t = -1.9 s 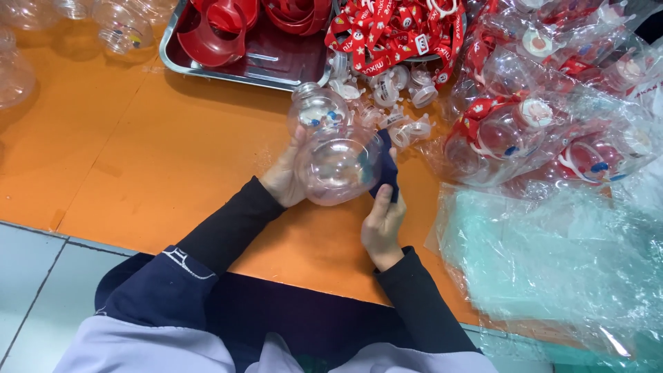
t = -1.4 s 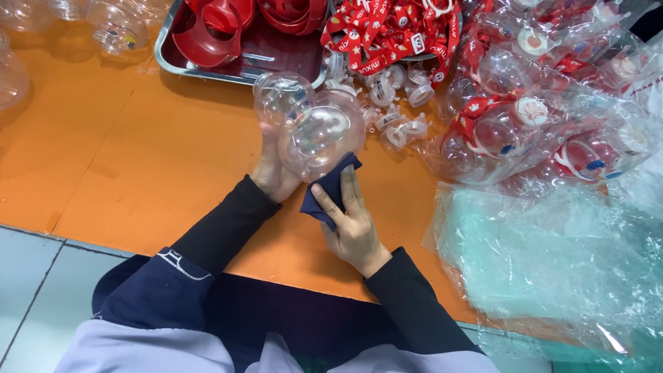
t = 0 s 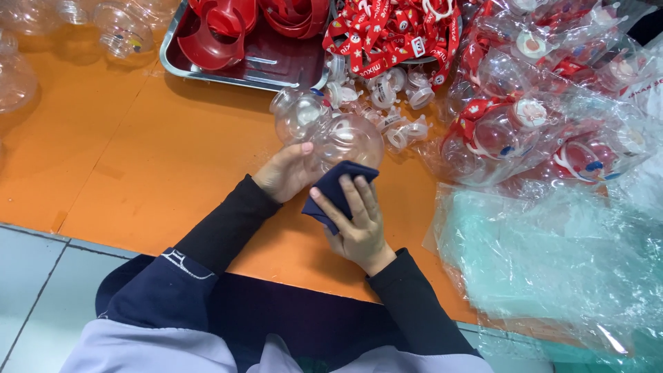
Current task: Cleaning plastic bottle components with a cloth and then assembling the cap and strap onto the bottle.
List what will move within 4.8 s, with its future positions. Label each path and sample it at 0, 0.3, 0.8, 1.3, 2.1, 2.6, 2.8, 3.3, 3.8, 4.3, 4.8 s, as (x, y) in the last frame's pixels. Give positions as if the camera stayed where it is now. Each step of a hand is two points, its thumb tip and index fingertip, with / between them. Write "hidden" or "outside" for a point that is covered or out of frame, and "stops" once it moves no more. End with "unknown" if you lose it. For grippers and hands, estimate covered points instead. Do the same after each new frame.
clear snowman-shaped plastic bottle: (328, 133) (330, 143) (318, 145) (330, 144) (332, 143) (343, 166) (337, 152) (339, 159) (347, 179) (343, 158) (336, 156)
folded navy cloth: (338, 193) (379, 174) (347, 187) (374, 167) (348, 181) (383, 164) (359, 181) (363, 140) (370, 127) (387, 152) (372, 152)
left hand: (315, 142)/(334, 130) (317, 153)/(329, 125) (313, 148)/(321, 119) (320, 147)/(329, 118) (339, 164)/(342, 136) (348, 185)/(351, 151) (346, 172)/(343, 141) (346, 178)/(344, 149) (350, 199)/(354, 160) (328, 160)/(340, 137) (336, 165)/(336, 150)
right hand: (322, 222)/(314, 195) (372, 205)/(374, 163) (332, 218)/(326, 187) (373, 194)/(367, 159) (331, 213)/(322, 182) (393, 177)/(377, 154) (347, 206)/(340, 175) (365, 163)/(361, 124) (388, 131)/(363, 124) (388, 167)/(368, 171) (367, 181)/(365, 144)

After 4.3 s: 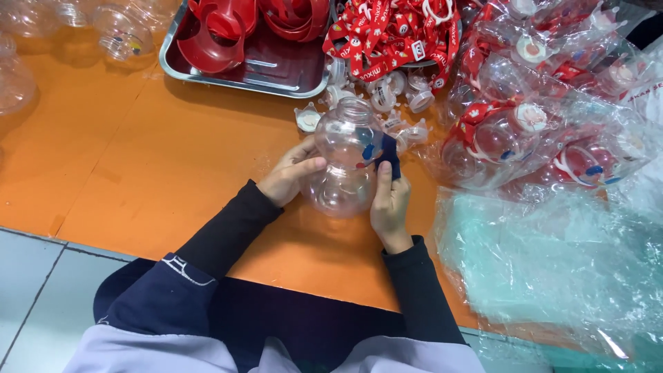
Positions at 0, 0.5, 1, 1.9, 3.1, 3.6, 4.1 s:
clear snowman-shaped plastic bottle: (343, 161) (336, 158) (338, 167) (344, 179) (334, 157) (327, 145) (326, 139)
folded navy cloth: (386, 154) (372, 154) (382, 164) (385, 162) (383, 167) (349, 184) (326, 194)
left hand: (328, 162)/(340, 139) (336, 167)/(336, 152) (339, 179)/(340, 163) (347, 189)/(351, 172) (318, 137)/(344, 135) (316, 127)/(351, 137) (299, 120)/(346, 127)
right hand: (387, 169)/(368, 173) (367, 184)/(365, 146) (392, 174)/(373, 155) (388, 181)/(371, 182) (380, 199)/(379, 161) (331, 213)/(322, 187) (316, 219)/(299, 198)

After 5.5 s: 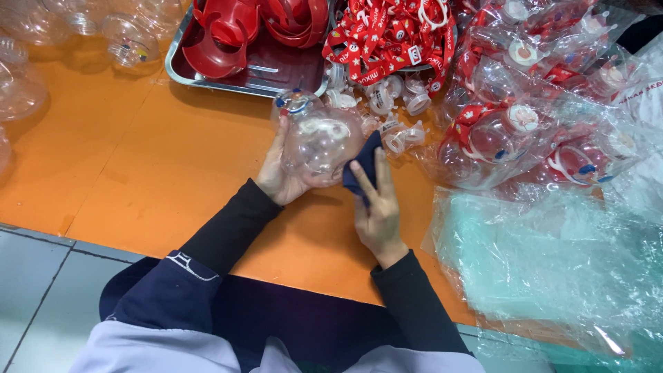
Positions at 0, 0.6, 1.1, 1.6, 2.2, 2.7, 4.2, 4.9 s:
clear snowman-shaped plastic bottle: (317, 139) (271, 116) (266, 112) stops
folded navy cloth: (363, 167) (411, 158) (409, 160) (406, 160) (408, 161) (409, 161) (345, 174) (371, 160)
red curved plastic cape piece: (214, 57) (214, 57) (214, 57) (212, 57) (216, 56) (224, 27) (357, 154) (353, 166)
left hand: (285, 111)/(332, 125) (289, 143)/(251, 89) (258, 126)/(251, 69) (228, 83)/(226, 69) (244, 74)/(229, 86) (218, 22)/(220, 24) (326, 145)/(335, 146) (331, 144)/(345, 146)
right hand: (359, 191)/(353, 164) (437, 159)/(429, 152) (434, 164)/(429, 154) (434, 162)/(417, 161) (437, 163)/(421, 161) (438, 163)/(420, 160) (326, 199)/(320, 173) (356, 183)/(354, 154)

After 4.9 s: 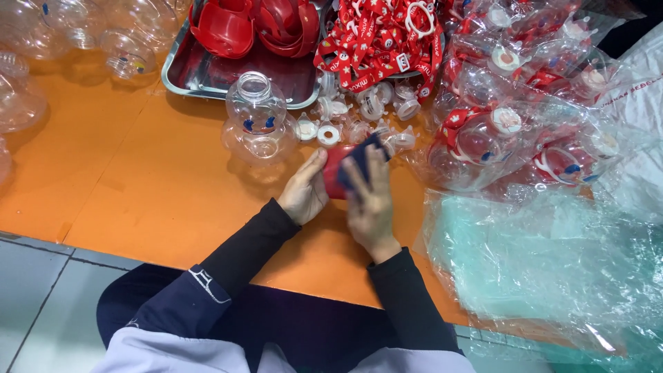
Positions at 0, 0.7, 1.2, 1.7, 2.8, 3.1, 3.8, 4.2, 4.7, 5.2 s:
folded navy cloth: (363, 165) (377, 164) (374, 161) (371, 164) (380, 160) (340, 182) (394, 171) (365, 168) (353, 166) (358, 165)
left hand: (324, 151)/(338, 152) (327, 156)/(337, 158) (324, 151)/(336, 159) (323, 154)/(339, 148) (334, 191)/(344, 152) (316, 170)/(329, 145) (311, 168)/(325, 146) (316, 163)/(328, 136) (321, 166)/(333, 136) (320, 163)/(335, 137)
right hand: (348, 188)/(345, 159) (374, 180)/(373, 150) (373, 179)/(369, 148) (366, 180)/(365, 152) (375, 184)/(370, 155) (325, 211)/(316, 184) (414, 177)/(392, 180) (353, 197)/(349, 167) (338, 191)/(333, 164) (340, 188)/(337, 160)

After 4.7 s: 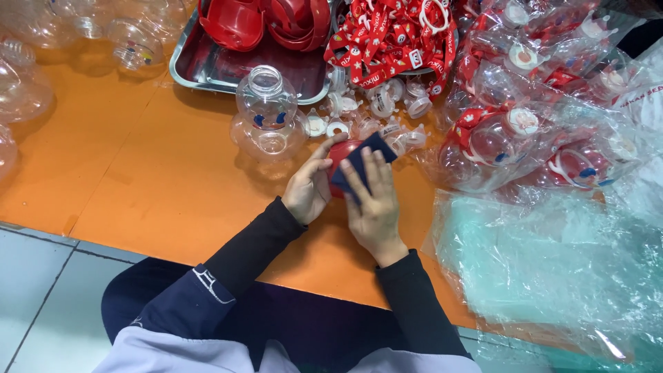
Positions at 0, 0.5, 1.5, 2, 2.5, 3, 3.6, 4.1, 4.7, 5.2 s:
folded navy cloth: (363, 164) (368, 163) (365, 175) (366, 176) (371, 174) (394, 162) (365, 175) (409, 172) (404, 167) (345, 180)
red curved plastic cape piece: (348, 166) (350, 166) (348, 150) (346, 148) (350, 148) (349, 161) (347, 164) (350, 168) (354, 181) (356, 167)
left hand: (330, 162)/(342, 133) (329, 160)/(345, 134) (318, 152)/(326, 127) (314, 149)/(321, 124) (321, 152)/(325, 127) (319, 159)/(322, 139) (318, 156)/(323, 146) (319, 157)/(325, 147) (325, 160)/(339, 147) (330, 160)/(340, 132)
right hand: (346, 189)/(343, 162) (349, 186)/(347, 158) (343, 200)/(338, 174) (344, 203)/(339, 177) (349, 199)/(347, 171) (384, 182)/(387, 151) (345, 200)/(343, 173) (412, 206)/(421, 164) (408, 175)/(422, 150) (328, 209)/(318, 183)

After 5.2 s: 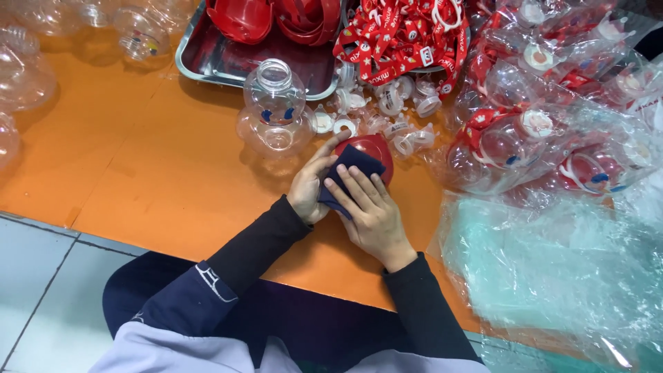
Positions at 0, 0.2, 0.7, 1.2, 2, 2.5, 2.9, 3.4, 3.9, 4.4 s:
folded navy cloth: (351, 178) (389, 158) (389, 164) (406, 176) (401, 177) (404, 178) (361, 181) (346, 197) (349, 189) (344, 190)
red curved plastic cape piece: (363, 165) (360, 167) (356, 154) (376, 158) (368, 188) (361, 172) (354, 166) (355, 167) (364, 170) (364, 174)
left hand: (337, 157)/(347, 129) (338, 158)/(352, 130) (325, 147)/(338, 122) (366, 201)/(393, 178) (353, 159)/(374, 147) (335, 145)/(352, 144) (324, 144)/(343, 149) (304, 126)/(334, 150) (325, 138)/(339, 154) (332, 142)/(352, 136)
right hand: (334, 207)/(324, 180) (374, 189)/(373, 156) (376, 194)/(373, 162) (417, 188)/(389, 176) (394, 175)/(387, 177) (403, 191)/(413, 165) (357, 209)/(343, 171) (341, 216)/(330, 187) (338, 210)/(334, 177) (332, 218)/(329, 181)

